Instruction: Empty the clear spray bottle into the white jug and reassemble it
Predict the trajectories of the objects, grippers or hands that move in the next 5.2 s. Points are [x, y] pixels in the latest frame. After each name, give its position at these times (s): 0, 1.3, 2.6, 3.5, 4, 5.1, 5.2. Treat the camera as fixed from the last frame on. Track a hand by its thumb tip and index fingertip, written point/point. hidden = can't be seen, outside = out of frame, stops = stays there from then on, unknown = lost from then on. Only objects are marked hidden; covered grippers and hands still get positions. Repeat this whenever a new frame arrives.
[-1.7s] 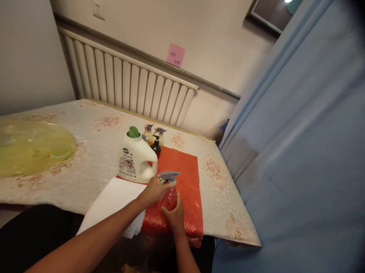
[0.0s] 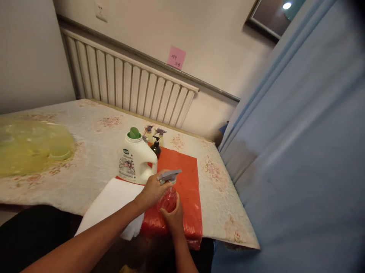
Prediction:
clear pink spray bottle body: [168, 201] [168, 202] [166, 147] [153, 136] [152, 135] [149, 131] [148, 131]
grey trigger spray head with tube: [169, 177] [132, 188] [127, 186] stops
left hand: [172, 184]/[176, 176] [134, 196]/[141, 190] [128, 195]/[136, 188] stops
right hand: [163, 209]/[175, 191] [166, 209]/[177, 193] [164, 154]/[168, 137] [160, 142]/[152, 126] [160, 140]/[151, 125] [158, 133]/[145, 121] [158, 133]/[145, 120]

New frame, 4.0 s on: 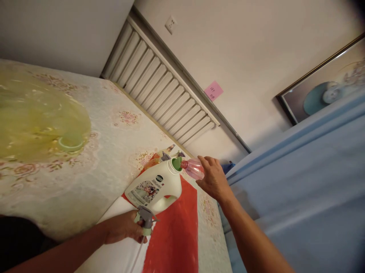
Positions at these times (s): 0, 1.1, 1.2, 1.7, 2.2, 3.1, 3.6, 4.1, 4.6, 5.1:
clear pink spray bottle body: [196, 168] [197, 165] [197, 165] [197, 163] [196, 164] [188, 231] [178, 259] outside outside outside
grey trigger spray head with tube: [146, 218] [146, 218] [146, 217] [146, 217] [146, 217] [156, 216] [190, 209] [195, 246] [190, 258] [198, 254]
left hand: [147, 236]/[154, 223] [146, 237]/[154, 221] [146, 237]/[154, 221] [146, 237]/[155, 221] [147, 235]/[154, 222] [161, 230]/[161, 216] [204, 228]/[196, 207] [201, 267]/[204, 239] outside/[201, 255] outside/[199, 255]
right hand: [203, 178]/[198, 158] [207, 173]/[198, 153] [207, 172]/[197, 153] [206, 170]/[197, 152] [206, 170]/[197, 153] [185, 242]/[194, 212] outside/[186, 236] outside/[183, 245] outside/[178, 252] outside/[178, 253]

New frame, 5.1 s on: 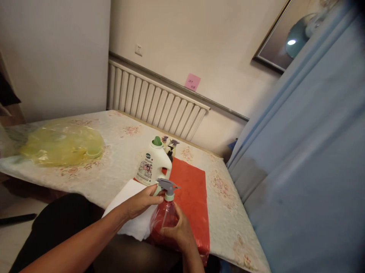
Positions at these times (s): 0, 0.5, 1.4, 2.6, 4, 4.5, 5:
clear pink spray bottle body: [165, 218] [167, 214] [167, 211] [169, 212] [170, 211] [171, 205] [170, 201]
grey trigger spray head with tube: [168, 187] [174, 185] [186, 183] [195, 185] [194, 184] [197, 185] [198, 185]
left hand: [165, 199]/[172, 189] [161, 200]/[169, 186] [158, 198]/[172, 204] [160, 200]/[173, 207] [161, 199]/[171, 209] [162, 197]/[169, 199] [167, 214]/[164, 190]

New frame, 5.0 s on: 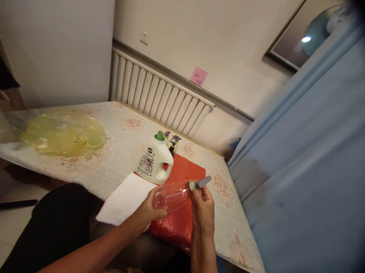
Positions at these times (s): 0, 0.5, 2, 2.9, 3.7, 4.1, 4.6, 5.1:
clear pink spray bottle body: [171, 198] [174, 201] [172, 202] [171, 206] [166, 206] [167, 207] [168, 204] [172, 207]
left hand: [167, 211]/[165, 187] [160, 192]/[168, 188] [160, 209]/[172, 196] [160, 211]/[171, 200] [155, 205]/[167, 193] [157, 216]/[170, 199] [162, 225]/[166, 193] [162, 203]/[169, 200]
right hand: [193, 187]/[194, 182] [198, 188]/[198, 182] [195, 190]/[196, 183] [193, 191]/[193, 184] [189, 194]/[190, 186] stops

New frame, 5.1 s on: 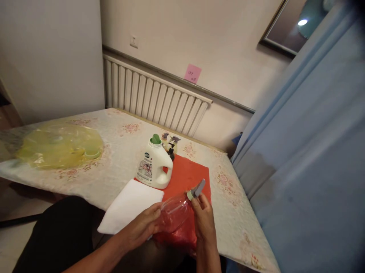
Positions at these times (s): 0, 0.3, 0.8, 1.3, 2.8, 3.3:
clear pink spray bottle body: [172, 213] [174, 213] [173, 216] [174, 204] [175, 161] [175, 165]
grey trigger spray head with tube: [197, 190] [196, 190] [192, 192] [195, 193] [177, 154] [178, 154]
left hand: [162, 210]/[170, 205] [166, 222]/[170, 201] [167, 216]/[172, 207] [169, 210]/[169, 194] [151, 191]/[149, 194] [151, 190]/[149, 193]
right hand: [190, 195]/[190, 190] [189, 197]/[189, 191] [186, 200]/[186, 194] [177, 204]/[182, 191] [170, 163]/[171, 160] [185, 180]/[186, 177]

